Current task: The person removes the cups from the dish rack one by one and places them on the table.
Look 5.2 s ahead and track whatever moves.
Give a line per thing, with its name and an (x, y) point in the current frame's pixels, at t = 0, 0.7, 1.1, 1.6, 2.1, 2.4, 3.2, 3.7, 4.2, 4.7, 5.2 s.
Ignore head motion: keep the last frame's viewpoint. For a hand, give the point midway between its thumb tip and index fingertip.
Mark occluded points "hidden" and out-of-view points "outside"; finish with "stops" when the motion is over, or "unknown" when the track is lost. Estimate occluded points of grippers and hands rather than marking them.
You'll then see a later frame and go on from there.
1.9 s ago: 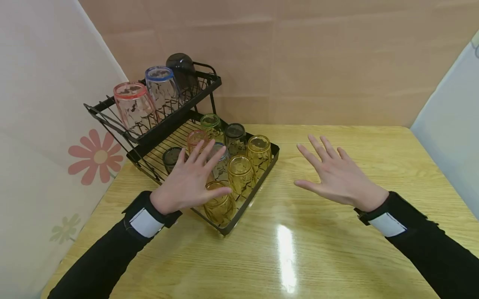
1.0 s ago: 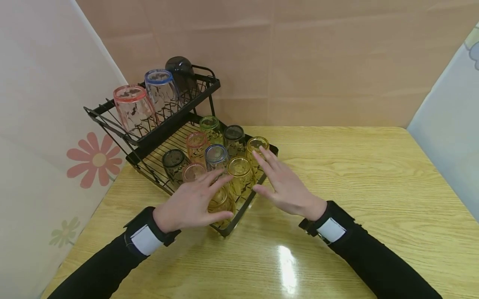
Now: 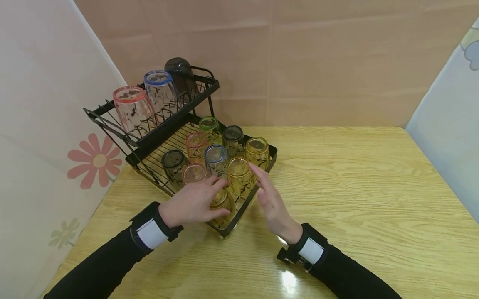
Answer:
yellow glass cup: (220, 206) (222, 201) (226, 192) (252, 185) (281, 181) (290, 183) (305, 171) (309, 162) (315, 153) (317, 147) (318, 148)
left hand: (231, 202) (232, 197) (239, 189) (256, 181) (286, 180) (294, 182) (254, 178) unknown
right hand: (258, 177) (276, 175) (289, 171) (302, 165) (310, 163) (309, 164) (314, 154) (310, 149) (311, 144) (311, 139) (311, 136)

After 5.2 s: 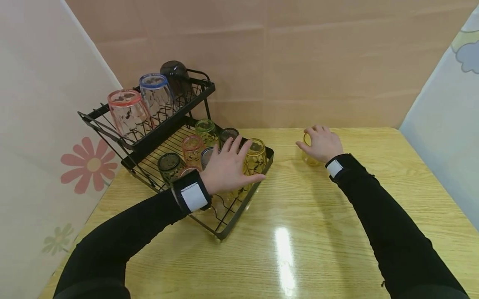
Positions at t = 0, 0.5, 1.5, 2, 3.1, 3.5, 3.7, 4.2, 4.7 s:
yellow glass cup: (237, 182) (239, 178) (242, 173) (243, 166) (277, 166) (286, 170) (295, 174) (317, 176) (334, 176)
left hand: (262, 158) (260, 162) (251, 176) (248, 164) (276, 155) (283, 163) (280, 174) (268, 174) (263, 158)
right hand: (307, 137) (310, 117) (316, 134) (306, 151) (297, 149) (303, 154) (308, 157) (321, 162) (335, 164)

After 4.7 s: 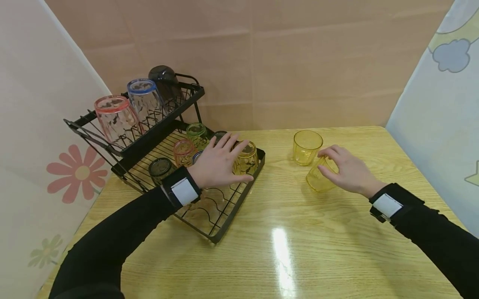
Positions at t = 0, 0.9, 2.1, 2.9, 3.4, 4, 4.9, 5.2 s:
yellow glass cup: (323, 174) (339, 151) stops
yellow glass cup: (245, 158) (245, 158) (245, 158) (248, 156) (246, 156) (247, 150) (268, 143) (278, 146)
right hand: (324, 163) (337, 141) (345, 101) (328, 105) (318, 114) (296, 133) (296, 126) (299, 127)

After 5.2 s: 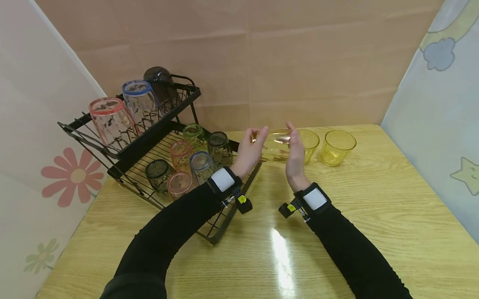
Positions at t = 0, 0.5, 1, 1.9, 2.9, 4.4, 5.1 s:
yellow glass cup: (274, 145) (294, 154) (322, 168) (370, 161) (367, 148) stops
left hand: (270, 130) (278, 144) (265, 162) (237, 164) (206, 156) (197, 175) (196, 181)
right hand: (295, 126) (308, 135) (324, 153) (367, 146) (371, 130) (325, 114) (281, 145)

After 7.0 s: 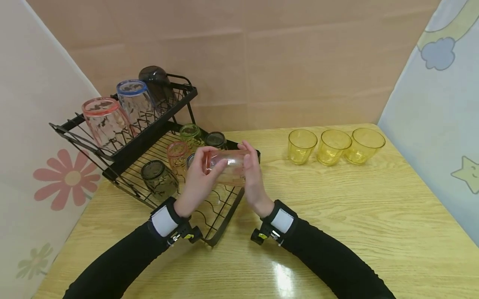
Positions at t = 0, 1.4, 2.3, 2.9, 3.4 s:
pink glass cup: (226, 167) (290, 171) (276, 148) stops
left hand: (225, 156) (192, 166) (185, 166) (197, 159) (210, 158)
right hand: (247, 147) (288, 162) (267, 144) stops

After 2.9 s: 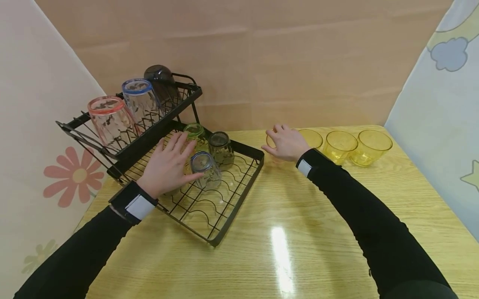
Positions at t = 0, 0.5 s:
left hand: (200, 159) (214, 158)

